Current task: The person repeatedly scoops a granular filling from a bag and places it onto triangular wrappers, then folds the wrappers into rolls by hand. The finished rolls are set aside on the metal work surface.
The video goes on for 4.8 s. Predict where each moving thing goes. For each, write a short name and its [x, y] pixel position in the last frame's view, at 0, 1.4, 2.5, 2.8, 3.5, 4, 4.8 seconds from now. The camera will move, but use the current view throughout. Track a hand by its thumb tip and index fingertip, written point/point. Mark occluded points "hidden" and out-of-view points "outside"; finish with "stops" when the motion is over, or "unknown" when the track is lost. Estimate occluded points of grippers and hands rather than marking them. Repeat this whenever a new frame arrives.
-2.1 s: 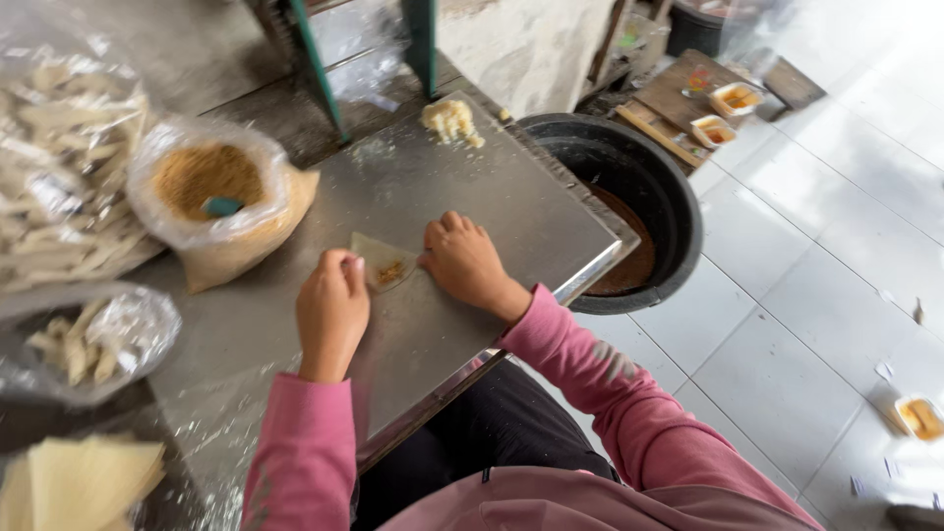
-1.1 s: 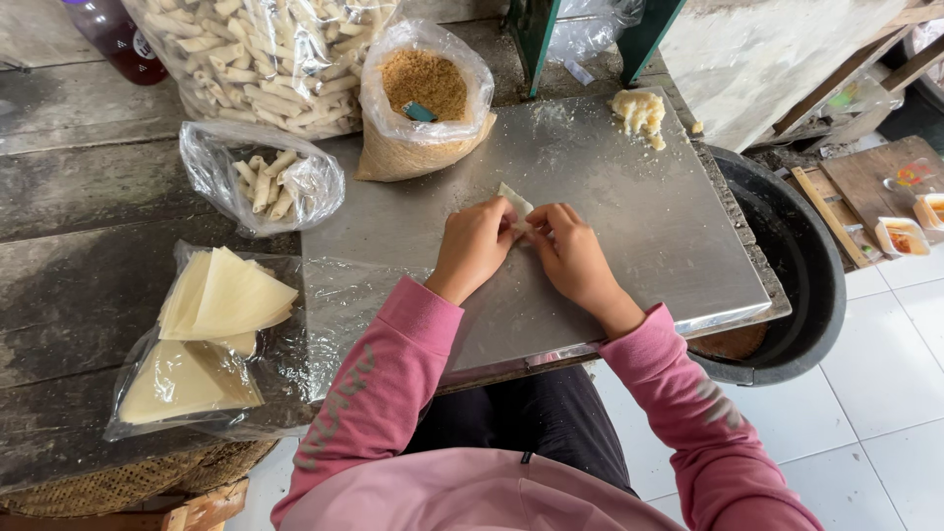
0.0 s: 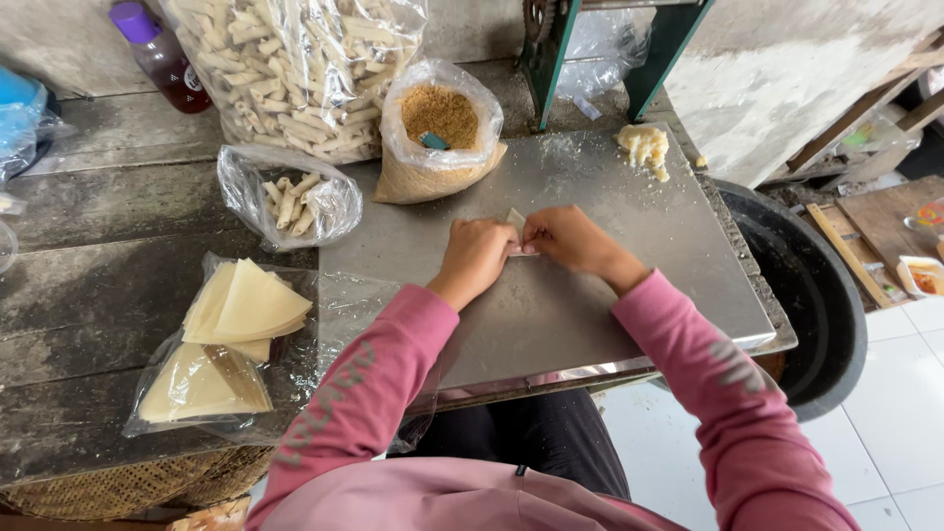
filled wrapper roll: [519, 239] [518, 228] [507, 215] [513, 220] hidden hidden hidden
small clear plastic bag of rolls: [291, 198] [291, 198] [291, 198] [291, 198] [283, 188] [286, 170] [297, 192]
small stack of triangular wrappers: [255, 304] [255, 304] [255, 304] [255, 304] [255, 304] [255, 304] [228, 289]
left hand: [520, 249]/[513, 248] [514, 232]/[505, 229] [492, 222]/[495, 207] [495, 217]/[495, 196] [260, 210]/[236, 207] [200, 161]/[191, 153] [201, 306]/[197, 303]
right hand: [529, 250]/[530, 243] [527, 232]/[530, 224] [538, 214]/[511, 187] [518, 229]/[515, 210] [299, 185]/[317, 154] [313, 130]/[324, 117] [266, 302]/[250, 287]

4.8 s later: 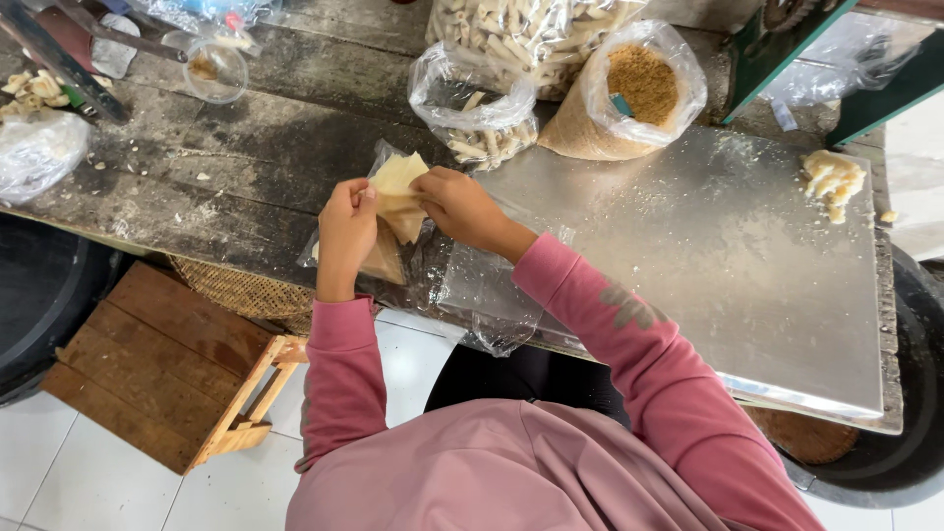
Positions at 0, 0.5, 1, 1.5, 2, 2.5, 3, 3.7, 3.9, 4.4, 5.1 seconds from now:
small stack of triangular wrappers: [398, 183] [412, 187] [603, 225] [706, 205] [701, 184] [697, 185] [686, 199] [684, 201] [685, 202] [686, 200] [686, 181]
thin triangular wrapper: hidden hidden hidden hidden hidden hidden [721, 185] [834, 139] [772, 142] [760, 148] [770, 146]
left hand: [372, 190]/[365, 185] [413, 188]/[416, 183] [567, 211]/[599, 220] [674, 167]/[702, 199] [683, 201]/[698, 192] [687, 218]/[699, 193] [680, 204]/[687, 197] [669, 197]/[676, 193] [670, 199]/[677, 195] [672, 199]/[680, 195] [666, 187]/[680, 190]
right hand: [424, 205]/[416, 188] [439, 197]/[436, 181] [623, 241]/[615, 221] [701, 240]/[708, 219] [699, 220]/[703, 202] [702, 210]/[705, 203] [721, 190]/[722, 184] [821, 140]/[813, 138] [756, 162]/[747, 150] [736, 172]/[727, 156] [691, 203]/[696, 189]

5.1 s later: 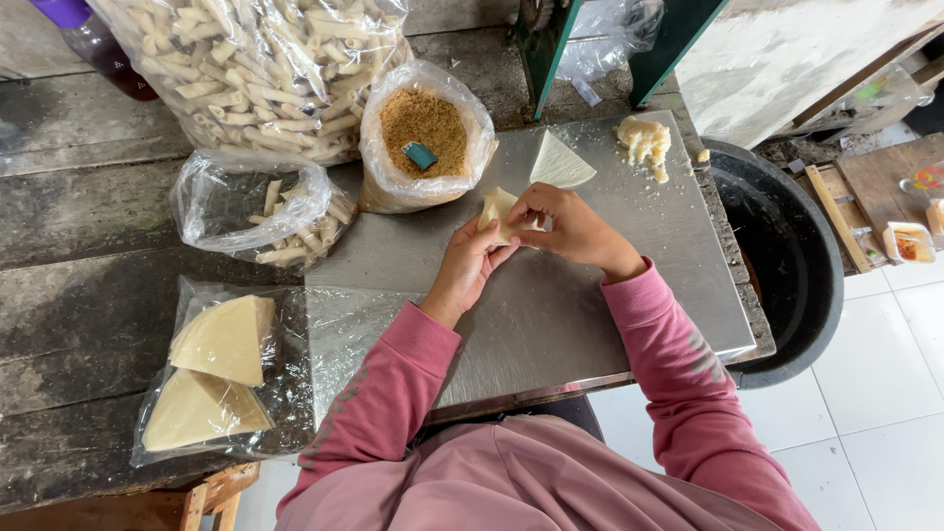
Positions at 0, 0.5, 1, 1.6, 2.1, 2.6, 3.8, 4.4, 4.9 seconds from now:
thin triangular wrapper: hidden hidden [520, 199] [603, 139] [576, 149] [573, 140] [566, 157] stops
right hand: [514, 237]/[514, 221] [510, 226]/[514, 217] [529, 188]/[523, 191] [598, 140]/[593, 133] [576, 175]/[554, 158] [583, 164]/[566, 149] [548, 190]/[540, 171] [508, 234]/[509, 224] [520, 207]/[519, 205]

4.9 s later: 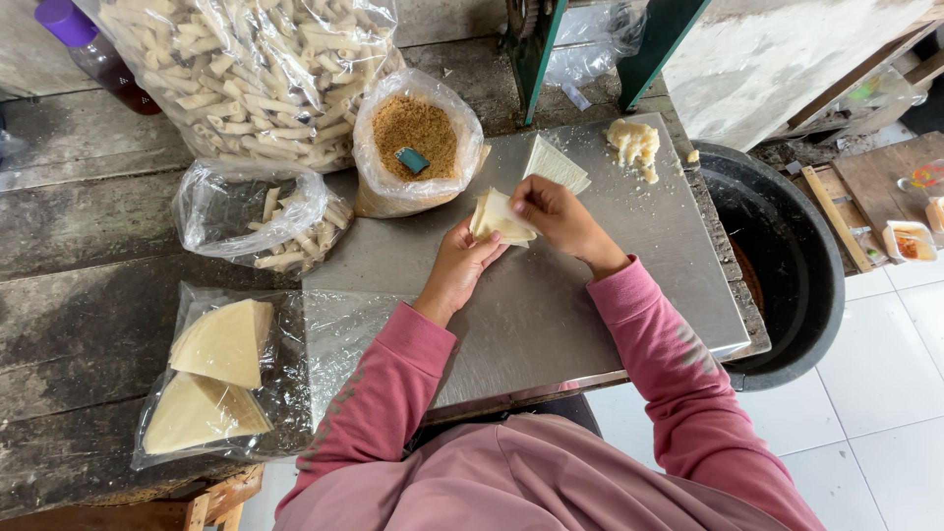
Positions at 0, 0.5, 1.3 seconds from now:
thin triangular wrapper: [509, 211] [542, 182] [551, 170]
right hand: [512, 210]/[512, 209] [560, 175]/[555, 167] [569, 192]/[545, 180]

